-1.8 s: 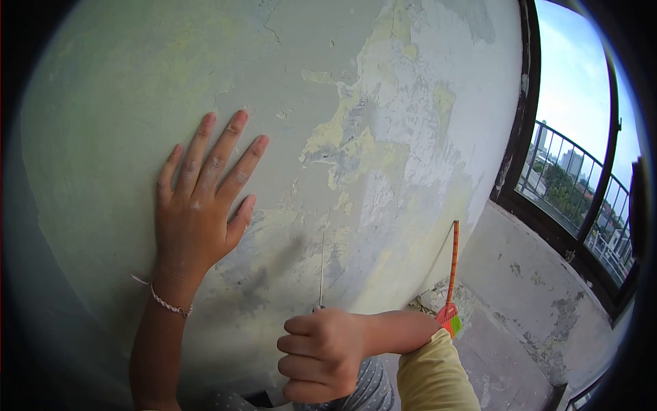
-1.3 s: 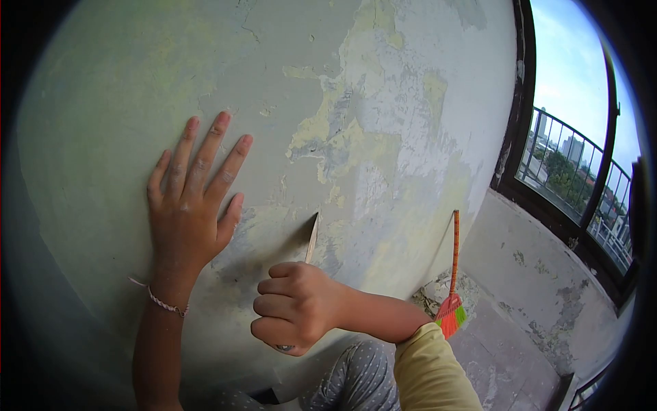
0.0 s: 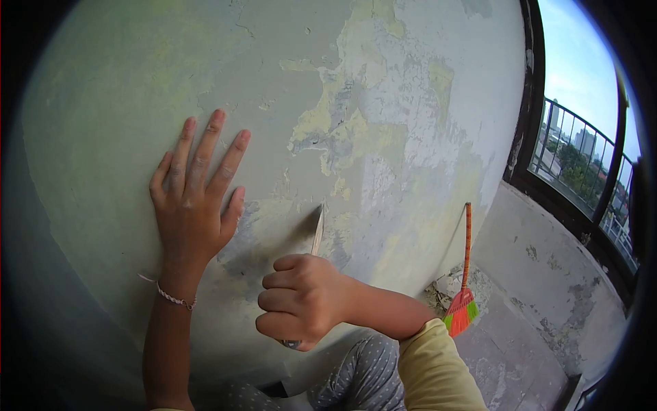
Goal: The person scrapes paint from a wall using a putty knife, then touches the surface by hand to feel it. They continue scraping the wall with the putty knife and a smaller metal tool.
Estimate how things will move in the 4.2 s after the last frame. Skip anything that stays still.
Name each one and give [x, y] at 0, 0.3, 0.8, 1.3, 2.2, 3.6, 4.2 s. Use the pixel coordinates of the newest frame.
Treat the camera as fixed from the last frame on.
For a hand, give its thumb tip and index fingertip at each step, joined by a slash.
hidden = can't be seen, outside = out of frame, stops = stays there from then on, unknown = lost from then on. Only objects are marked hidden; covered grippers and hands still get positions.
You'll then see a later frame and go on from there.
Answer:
metal putty knife with dark handle: [314, 254] [312, 254] [317, 242] [316, 286] [316, 278] [330, 249] [318, 255]
right hand: [278, 327]/[293, 324] [289, 340]/[284, 323] [291, 318]/[294, 302] [321, 359]/[303, 352] [282, 339]/[293, 326] [289, 299]/[311, 307] [289, 322]/[286, 313]

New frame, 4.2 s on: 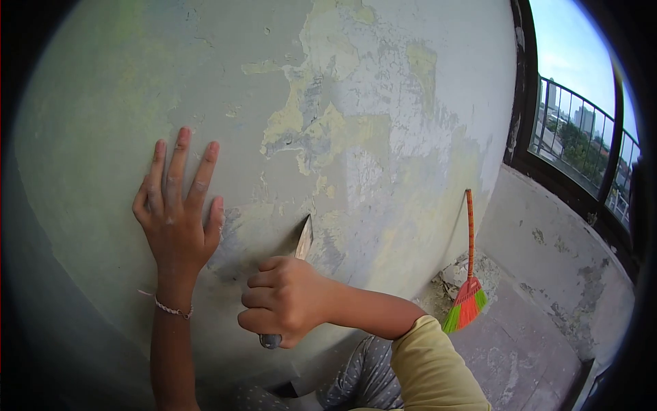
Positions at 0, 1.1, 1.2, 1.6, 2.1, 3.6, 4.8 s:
metal putty knife with dark handle: [299, 258] [309, 244] [298, 289] [298, 241] [291, 268] [256, 221] [261, 279]
left hand: [210, 194]/[213, 145] [207, 195]/[210, 147] [208, 195]/[212, 146] [210, 194]/[213, 148] [209, 192]/[212, 147] [203, 207]/[195, 161] unknown
right hand: [274, 326]/[269, 318] [266, 307]/[271, 301] [277, 345]/[276, 338] [268, 332]/[261, 322] [264, 332]/[262, 320] [262, 214]/[275, 228] [250, 347]/[285, 358]

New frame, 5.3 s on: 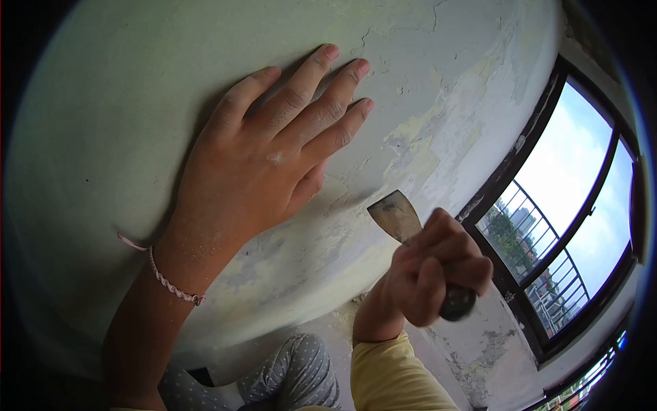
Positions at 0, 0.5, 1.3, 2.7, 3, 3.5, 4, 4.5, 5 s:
metal putty knife with dark handle: [414, 240] [399, 239] [381, 271] [403, 237] [376, 224] [395, 234] [440, 300] [434, 309] [438, 301]
right hand: [434, 262]/[442, 276] [406, 255]/[418, 272] [372, 308]/[395, 326] [438, 242]/[450, 253] [392, 201]/[413, 217] [410, 226]/[429, 239] [484, 337]/[465, 306] [463, 334]/[443, 308] [471, 288]/[450, 288]

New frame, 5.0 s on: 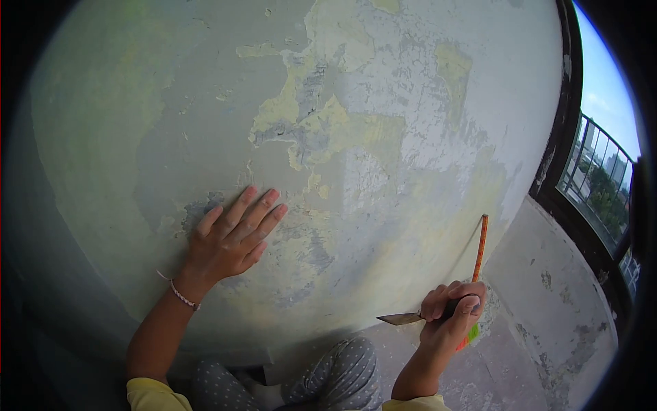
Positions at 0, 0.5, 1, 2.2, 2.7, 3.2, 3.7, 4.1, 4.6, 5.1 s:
metal putty knife with dark handle: [422, 315] [405, 317] [305, 312] [232, 242] [224, 278] [265, 227] [260, 237] [259, 238] [275, 247] [258, 256]
left hand: [260, 240]/[283, 211] [268, 232]/[287, 201] [258, 237]/[272, 205] [207, 243]/[208, 214] [204, 243]/[202, 214] [201, 242]/[197, 213] [204, 244]/[201, 215] [206, 242]/[202, 215] [203, 241]/[196, 214] [191, 255]/[181, 231]
right hand: [476, 299]/[455, 296] [426, 317]/[431, 315] [272, 366]/[286, 371] [182, 305]/[185, 299] [183, 322]/[181, 314] [201, 282]/[200, 273] [212, 296]/[203, 285] [193, 309]/[197, 301] [220, 298]/[231, 297] [253, 269]/[276, 293]

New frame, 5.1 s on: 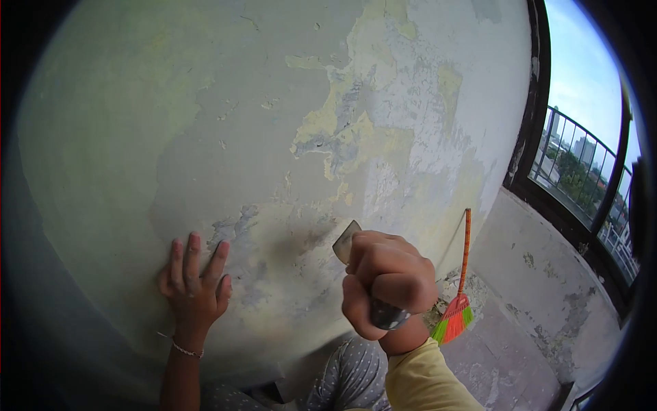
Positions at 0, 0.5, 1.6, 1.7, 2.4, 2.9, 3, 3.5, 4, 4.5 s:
metal putty knife with dark handle: [356, 257] [298, 221] [301, 241] [285, 219] [284, 240] [305, 240] [281, 222] [279, 217] [278, 227] [301, 244]
left hand: [221, 275]/[208, 251] [227, 327]/[216, 314] [224, 348]/[215, 339] stops
right hand: [346, 271]/[385, 284] [333, 265]/[375, 234] [332, 224]/[343, 273] [318, 187]/[324, 225] [294, 201]/[309, 251] [323, 210]/[332, 248] [302, 195]/[312, 231] [299, 172]/[300, 199] [298, 197]/[306, 235] [317, 246]/[325, 288]

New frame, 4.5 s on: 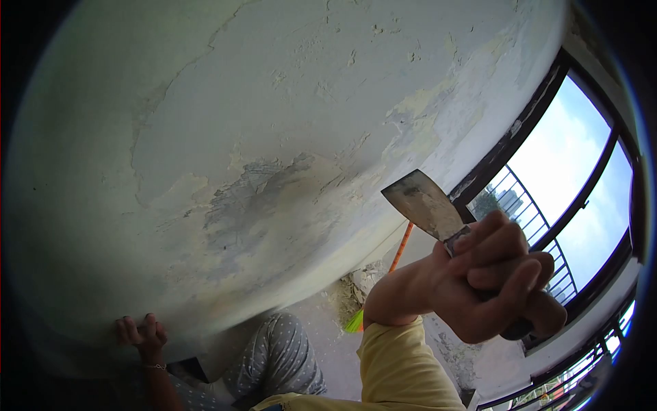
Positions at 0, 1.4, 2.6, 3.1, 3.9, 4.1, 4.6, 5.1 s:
metal putty knife with dark handle: [456, 238] [356, 244] [357, 212] [340, 261] [358, 238] [394, 283] [377, 245] [382, 233]
right hand: [528, 252]/[516, 285] [400, 261]/[407, 297] [365, 177]/[379, 216] [312, 321]/[330, 337] [341, 276]/[357, 312] [410, 306]/[438, 336] [416, 255]/[447, 284] [426, 225]/[453, 251]

